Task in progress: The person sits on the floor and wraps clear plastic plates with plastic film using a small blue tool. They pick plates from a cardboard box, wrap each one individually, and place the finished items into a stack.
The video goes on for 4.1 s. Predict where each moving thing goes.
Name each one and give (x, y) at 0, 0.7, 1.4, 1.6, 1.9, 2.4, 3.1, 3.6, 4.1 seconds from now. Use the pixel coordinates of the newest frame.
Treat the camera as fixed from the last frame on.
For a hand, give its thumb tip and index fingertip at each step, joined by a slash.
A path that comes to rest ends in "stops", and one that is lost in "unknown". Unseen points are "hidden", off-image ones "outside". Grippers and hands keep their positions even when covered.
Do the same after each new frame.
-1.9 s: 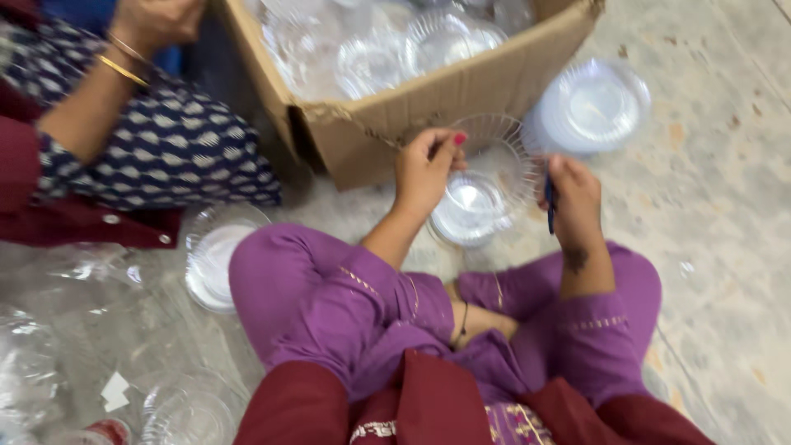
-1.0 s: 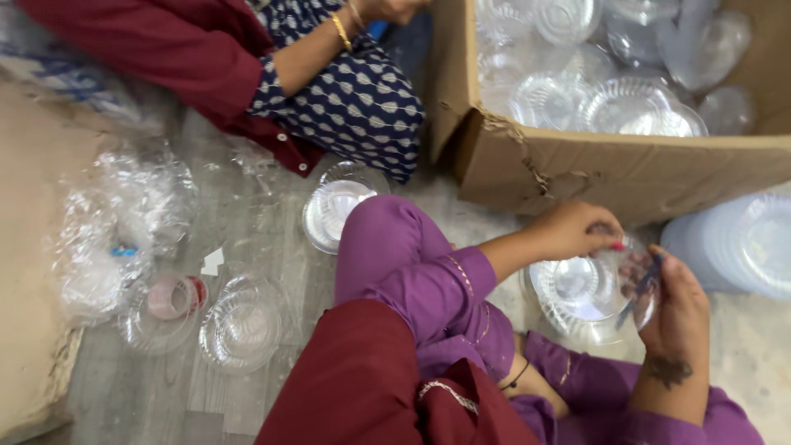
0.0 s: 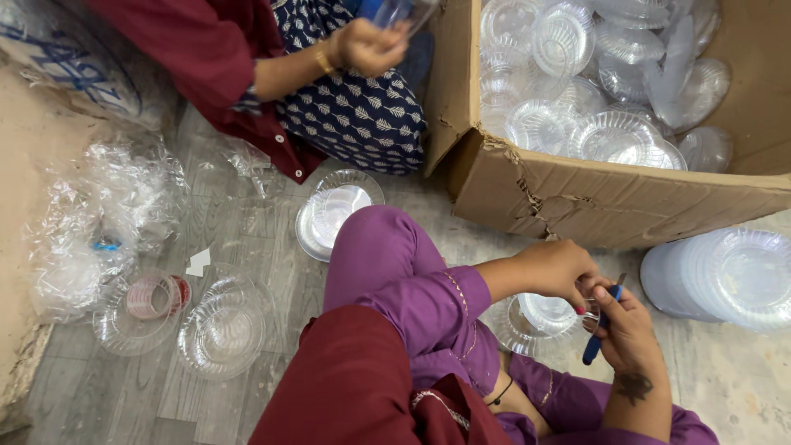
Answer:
small blue cutter: (602, 324) (613, 320) (662, 331) (654, 337) (645, 337) (643, 345) (633, 342) (580, 367) (572, 361)
clear plastic plate: (544, 314) (583, 275) (573, 323) (575, 331) (570, 333) (571, 347) (555, 371) (508, 380) (503, 372)
left hand: (579, 313)/(575, 288) (601, 244)/(588, 232) (585, 283)/(586, 272) (592, 297)/(590, 285) (591, 305)/(588, 294) (597, 326)/(597, 313) (594, 353)/(561, 320) (548, 393)/(533, 341) (554, 380)/(534, 333)
right hand: (600, 288)/(589, 282) (647, 291)/(611, 282) (673, 336)/(637, 321) (670, 338)/(632, 330) (658, 337)/(623, 333) (658, 348)/(617, 341) (658, 340)/(611, 341) outside/(570, 372) outside/(561, 366)

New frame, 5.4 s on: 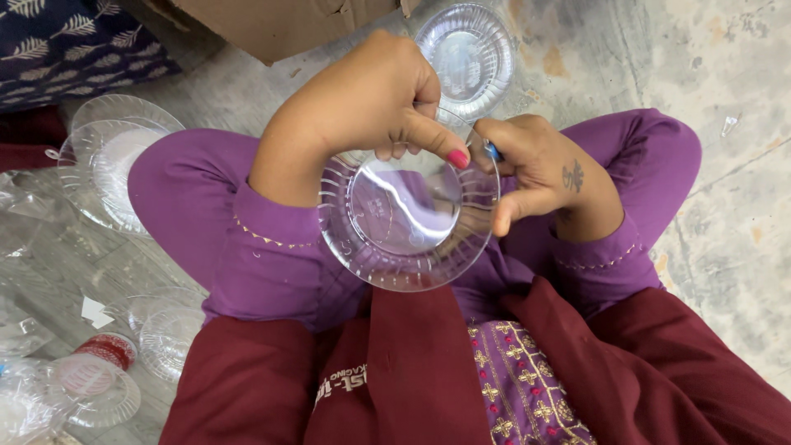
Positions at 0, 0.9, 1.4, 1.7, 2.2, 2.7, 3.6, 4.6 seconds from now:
small blue cutter: (492, 151) (489, 123) (491, 122) (493, 112) (509, 90) (585, 58) (508, 42) (634, 23)
clear plastic plate: (408, 201) (407, 169) (396, 148) (396, 121) (410, 105) (494, 31) hidden hidden
clear plastic plate: hidden hidden hidden hidden hidden hidden (453, 59) (655, 42)
left hand: (458, 162)/(412, 137) (457, 122)/(401, 112) (440, 83)/(385, 90) (433, 52)/(380, 65) (431, 28)/(379, 53) outside (435, 74)/(401, 59) outside
right hand: (503, 235)/(495, 168) (494, 221)/(494, 143) (476, 174)/(491, 132) (486, 138)/(494, 122) (477, 157)/(498, 88) (572, 23)/(564, 34) (486, 57)/(517, 55) outside/(615, 1)

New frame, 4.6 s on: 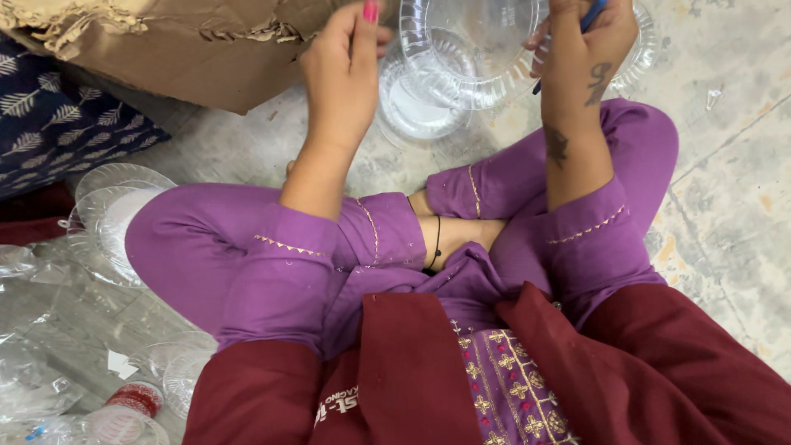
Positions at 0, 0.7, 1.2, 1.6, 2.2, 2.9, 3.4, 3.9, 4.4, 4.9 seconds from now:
small blue cutter: (583, 25) (554, 26) (514, 39) (507, 49) (497, 55) (485, 57) (465, 85) (457, 90) stops
clear plastic plate: (473, 37) (432, 6) (430, 95) (423, 101) (416, 107) (407, 95) (393, 124) (395, 132) (386, 117) (389, 110)
left hand: (370, 24)/(379, 14) (391, 33)/(387, 0) (429, 63)/(432, 49) (450, 61)/(442, 49) (441, 52)/(426, 42) (385, 28)/(378, 29) (418, 41)/(389, 49) (423, 52)/(391, 51) (405, 26)/(376, 38) (389, 17)/(364, 40)
right hand: outside/(562, 6) outside/(525, 5) (475, 47)/(481, 43) (484, 42)/(482, 50) (478, 39)/(470, 49) (452, 48)/(451, 36) (468, 51)/(443, 80) (456, 181)/(458, 102) (442, 149)/(459, 106) (441, 133)/(456, 97)

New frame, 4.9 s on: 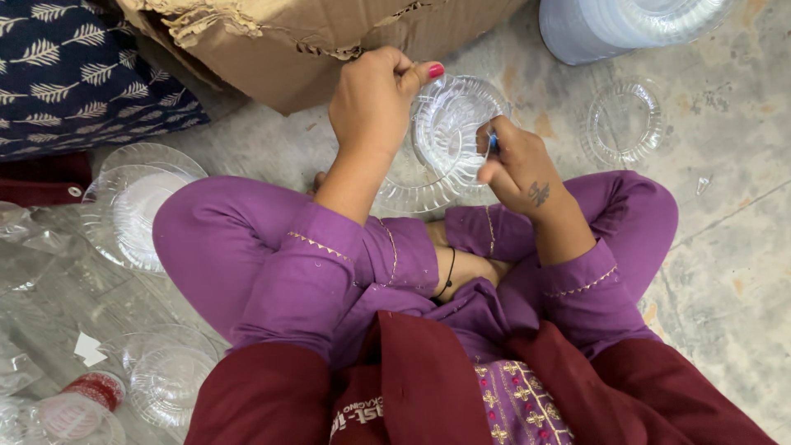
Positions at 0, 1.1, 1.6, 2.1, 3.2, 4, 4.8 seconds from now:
small blue cutter: (492, 142) (506, 134) (504, 133) (504, 131) (491, 138) (475, 148) (567, 142)
clear plastic plate: (424, 146) (440, 153) (434, 150) (435, 144) (431, 127) (419, 123) (483, 117)
left hand: (441, 66)/(412, 80) (474, 77)/(434, 87) (460, 68)/(423, 83) (458, 64)/(422, 75) (413, 52)/(383, 68) unknown
right hand: (472, 176)/(485, 146) (510, 204)/(501, 144) (492, 206)/(503, 149) (492, 192)/(501, 141) (458, 192)/(491, 141) (451, 167)/(478, 139) (556, 108)/(557, 106)

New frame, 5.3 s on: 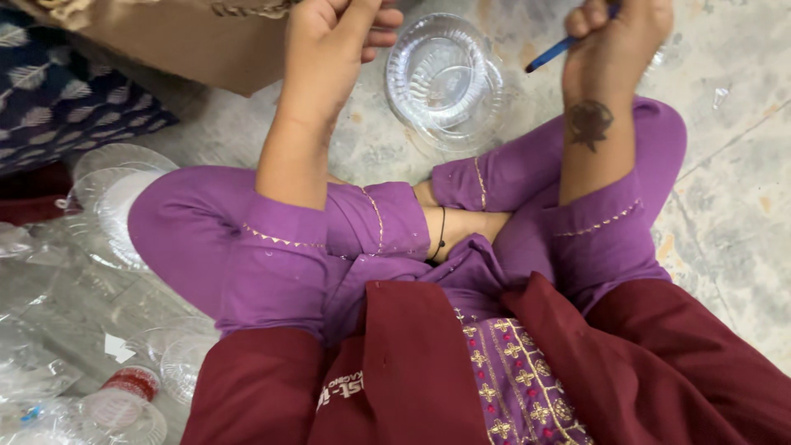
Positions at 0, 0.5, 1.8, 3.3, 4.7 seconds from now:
small blue cutter: (562, 46) (500, 45) (535, 19) (472, 100) (483, 65)
clear plastic plate: (439, 72) (443, 70) (430, 32) (407, 170) (410, 133)
left hand: outside/(388, 8) (425, 75)/(397, 54) (405, 7)/outside (454, 97)/(459, 95) (452, 67)/(457, 65)
right hand: outside (477, 70)/(507, 50) (494, 15)/(505, 15) (477, 97)/(469, 123) (491, 65)/(474, 84)

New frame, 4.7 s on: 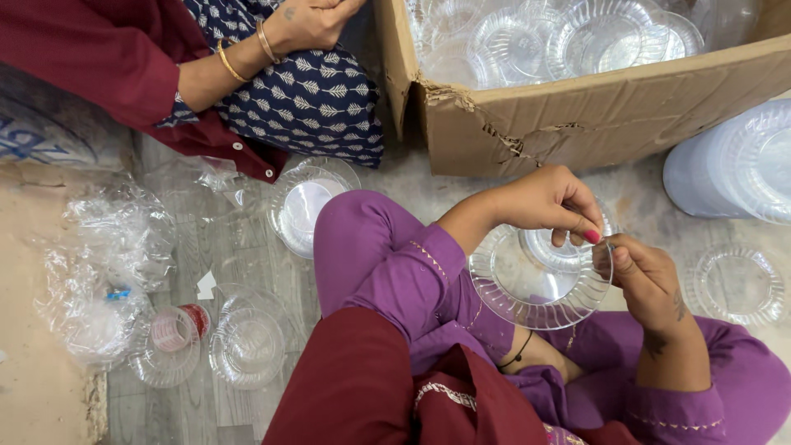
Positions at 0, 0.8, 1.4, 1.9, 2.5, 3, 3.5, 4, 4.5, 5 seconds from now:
small blue cutter: (609, 248) (613, 279) (644, 224) (619, 260) (610, 256) (612, 276) (604, 263) (598, 267) (600, 264) (599, 259)
clear plastic plate: (541, 262) (526, 222) (569, 232) (542, 247) (536, 269) (516, 235) (531, 274) (526, 256) (530, 262) (534, 250)
left hand: (593, 237)/(595, 237) (580, 177)/(584, 176) (592, 183)/(600, 178) (587, 203)/(587, 197) (599, 236)/(601, 233) (589, 188)/(592, 187) (593, 244)/(600, 237) (585, 218)/(588, 213) (589, 224)/(589, 218) (584, 200)/(585, 196)
right hand: (618, 251)/(594, 258) (625, 274)/(600, 286) (652, 226)/(624, 213) (650, 241)/(604, 235) (624, 250)/(592, 266) (633, 273)/(597, 285) (590, 339)/(587, 261) (576, 314)/(600, 281) (576, 325)/(595, 274) (559, 324)/(596, 267)

